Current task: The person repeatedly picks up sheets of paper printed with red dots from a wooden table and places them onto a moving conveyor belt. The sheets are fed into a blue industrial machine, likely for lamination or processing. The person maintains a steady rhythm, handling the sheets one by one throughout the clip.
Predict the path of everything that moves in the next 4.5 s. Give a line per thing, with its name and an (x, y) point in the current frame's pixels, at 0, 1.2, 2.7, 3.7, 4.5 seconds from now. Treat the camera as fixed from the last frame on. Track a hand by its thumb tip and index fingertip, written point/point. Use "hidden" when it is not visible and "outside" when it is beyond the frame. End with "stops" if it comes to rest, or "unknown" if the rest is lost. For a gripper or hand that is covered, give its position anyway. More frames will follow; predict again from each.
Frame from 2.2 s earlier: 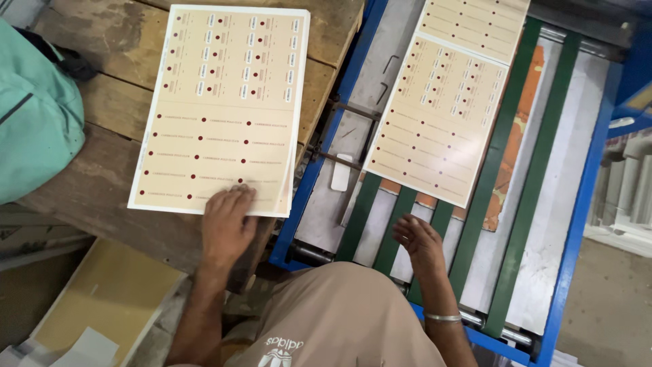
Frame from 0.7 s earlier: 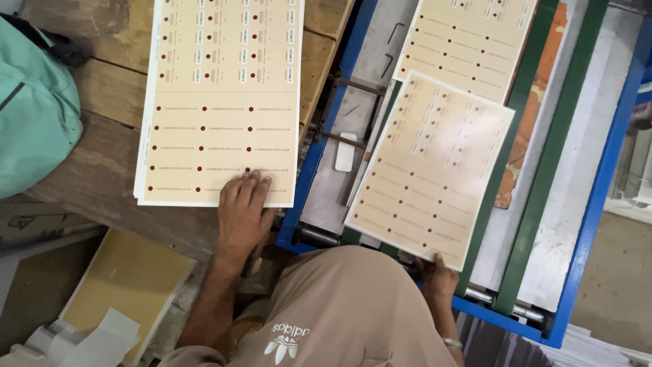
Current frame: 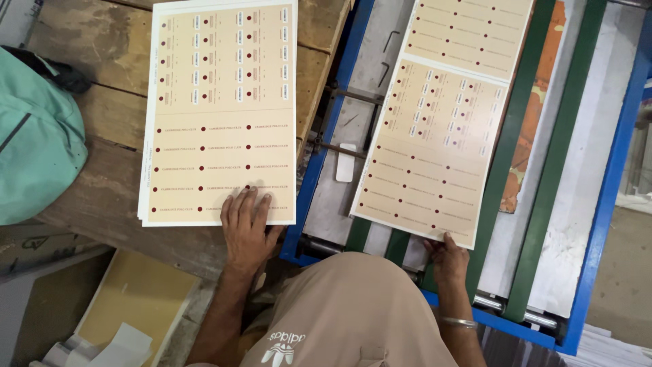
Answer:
beige sheet with red dots: (432, 149) (501, 31) stops
beige sheet with red dots: (223, 112) (231, 111) (429, 181) (441, 128) (461, 32)
beige sheet with red dots: hidden (148, 125) (148, 125) (225, 115) (224, 119)
left hand: (284, 219)/(267, 196) (276, 207)/(279, 178) outside (264, 218)/(263, 193) (248, 214)/(252, 188)
right hand: (448, 233)/(445, 229) (377, 217)/(366, 205) (448, 264)/(445, 261) (458, 214)/(449, 215) (415, 213)/(404, 205)

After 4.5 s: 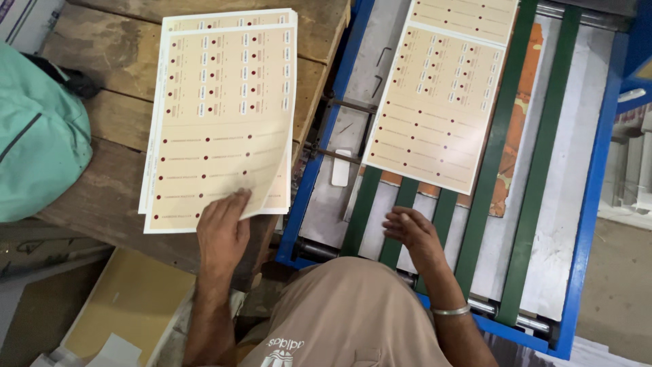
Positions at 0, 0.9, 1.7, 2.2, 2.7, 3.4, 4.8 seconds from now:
beige sheet with red dots: (222, 126) (426, 147) (412, 176) (415, 150) (420, 135) (443, 46) (443, 46)
beige sheet with red dots: hidden (214, 114) (224, 123) (224, 124) (221, 127) (221, 122) (412, 181)
left hand: (243, 217)/(247, 192) (266, 217)/(252, 189) (267, 215)/(254, 195) (264, 214)/(250, 199) (260, 213)/(247, 197) (249, 213)/(247, 186) (270, 212)/(261, 191)
right hand: (402, 215)/(392, 209) (462, 221)/(467, 211) (429, 261)/(427, 257) (437, 230)/(436, 223) (436, 216)/(426, 215) (406, 206)/(397, 202) (443, 262)/(446, 260)

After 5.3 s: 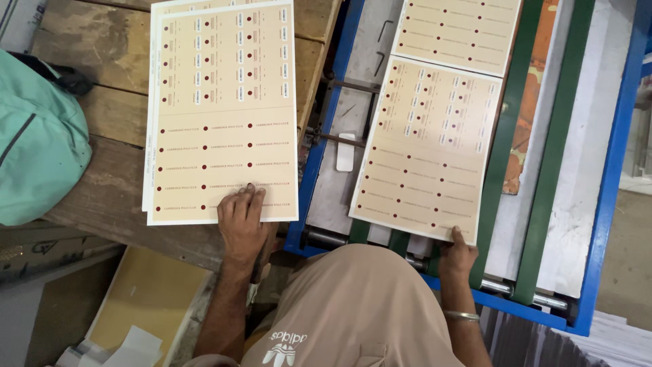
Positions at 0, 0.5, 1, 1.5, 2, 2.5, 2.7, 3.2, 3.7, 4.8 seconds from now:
beige sheet with red dots: (428, 147) (441, 124) (427, 69) (427, 69) (427, 69) (427, 69) (427, 69) (427, 69) (427, 69) hidden
beige sheet with red dots: (224, 112) (233, 112) (223, 117) (181, 150) (314, 150) (433, 146) (433, 156) (428, 159) (432, 137) (446, 53)
beige sheet with red dots: hidden hidden hidden hidden (201, 151) (227, 146) (233, 139) (238, 125) (238, 130) (269, 125)
left hand: (264, 204)/(260, 189) (270, 206)/(257, 192) (263, 207)/(254, 190) (250, 207)/(245, 179) (320, 222)/(299, 189) (282, 207)/(282, 192) (281, 218)/(277, 192) (278, 207)/(274, 193) (280, 209)/(269, 195) (318, 214)/(317, 183)
right hand: (455, 227)/(456, 228) (456, 214)/(448, 211) (447, 198)/(439, 200) (408, 199)/(398, 193) (430, 196)/(435, 165) (474, 224)/(482, 211) (462, 241)/(466, 236) (453, 250)/(451, 253) (461, 219)/(459, 214) (373, 216)/(361, 202)

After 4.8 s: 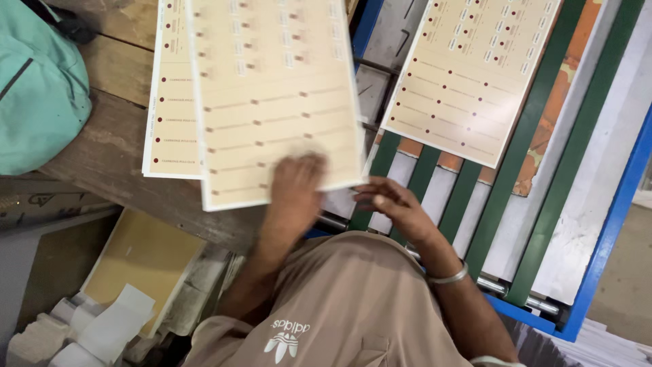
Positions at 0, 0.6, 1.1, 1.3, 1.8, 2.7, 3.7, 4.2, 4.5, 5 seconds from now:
beige sheet with red dots: (277, 92) (470, 100) (461, 129) (445, 144) (461, 130) outside stops
beige sheet with red dots: (175, 87) (175, 87) (240, 77) (237, 76) (239, 75) (243, 76) (321, 70) (448, 117) (426, 158) (432, 150)
beige sheet with red dots: hidden hidden hidden hidden hidden hidden (187, 59) (223, 53) (231, 55) (223, 79)
left hand: (321, 192)/(323, 160) (287, 183)/(274, 150) (283, 187)/(279, 158) (277, 182)/(277, 155) (283, 181)/(278, 158) (279, 178)/(270, 158) (353, 185)/(343, 151) (276, 165)/(268, 137) (279, 167)/(268, 137) (274, 161)/(258, 139)
right hand: (378, 199)/(367, 184) (494, 190)/(508, 178) (472, 220)/(480, 215) (450, 240)/(453, 238) (452, 223)/(451, 220) (465, 199)/(452, 200) (405, 163)/(404, 148) (475, 197)/(484, 188) (437, 236)/(439, 231) (434, 220)/(435, 217)

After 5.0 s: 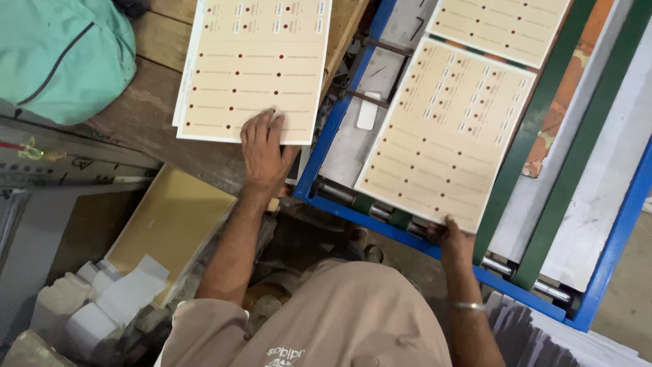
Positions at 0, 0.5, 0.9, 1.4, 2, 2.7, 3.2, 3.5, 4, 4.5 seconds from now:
beige sheet with red dots: (448, 133) (449, 125) outside stops
beige sheet with red dots: (255, 56) (250, 69) (242, 46) (240, 39) (361, 73) (509, 116) (471, 127) (484, 108) (497, 80) outside
beige sheet with red dots: hidden hidden hidden hidden (229, 29) (273, 29) stops
left hand: (294, 140)/(281, 116) (293, 145)/(277, 121) (292, 149)/(278, 119) (288, 153)/(282, 123) (378, 188)/(381, 157) (301, 141)/(304, 118) (306, 140)/(299, 116) (304, 140)/(298, 121) (302, 147)/(298, 120) (293, 143)/(297, 117)
right hand: (449, 217)/(449, 216) (465, 194)/(459, 189) (461, 193)/(452, 192) (456, 193)/(450, 189) (401, 165)/(394, 152) (500, 204)/(511, 198) (462, 225)/(466, 224) (470, 203)/(476, 199) (475, 187)/(466, 183) (482, 185)/(468, 181)

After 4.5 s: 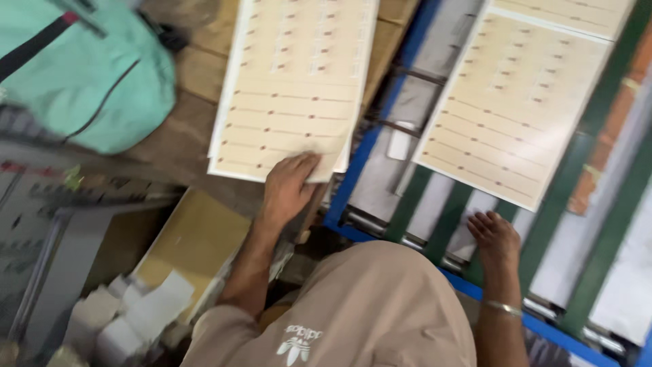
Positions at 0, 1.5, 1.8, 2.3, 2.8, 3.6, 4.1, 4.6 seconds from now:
beige sheet with red dots: (293, 82) (488, 155) (479, 178) (478, 156) (490, 137) (519, 59) stops
beige sheet with red dots: hidden (286, 88) (293, 87) (292, 97) (291, 98) (396, 109) (513, 152) (512, 166)
left hand: (311, 179)/(315, 155) (325, 191)/(326, 164) (321, 182)/(322, 160) (316, 189)/(320, 164) (308, 194)/(316, 165) (405, 267)/(426, 231) unknown
right hand: (503, 217)/(488, 212) (509, 238)/(513, 232) (489, 266)/(495, 265) (494, 242)/(501, 243) (504, 232)/(493, 231) (454, 203)/(454, 196) (529, 244)/(547, 236) (526, 256)/(548, 252)

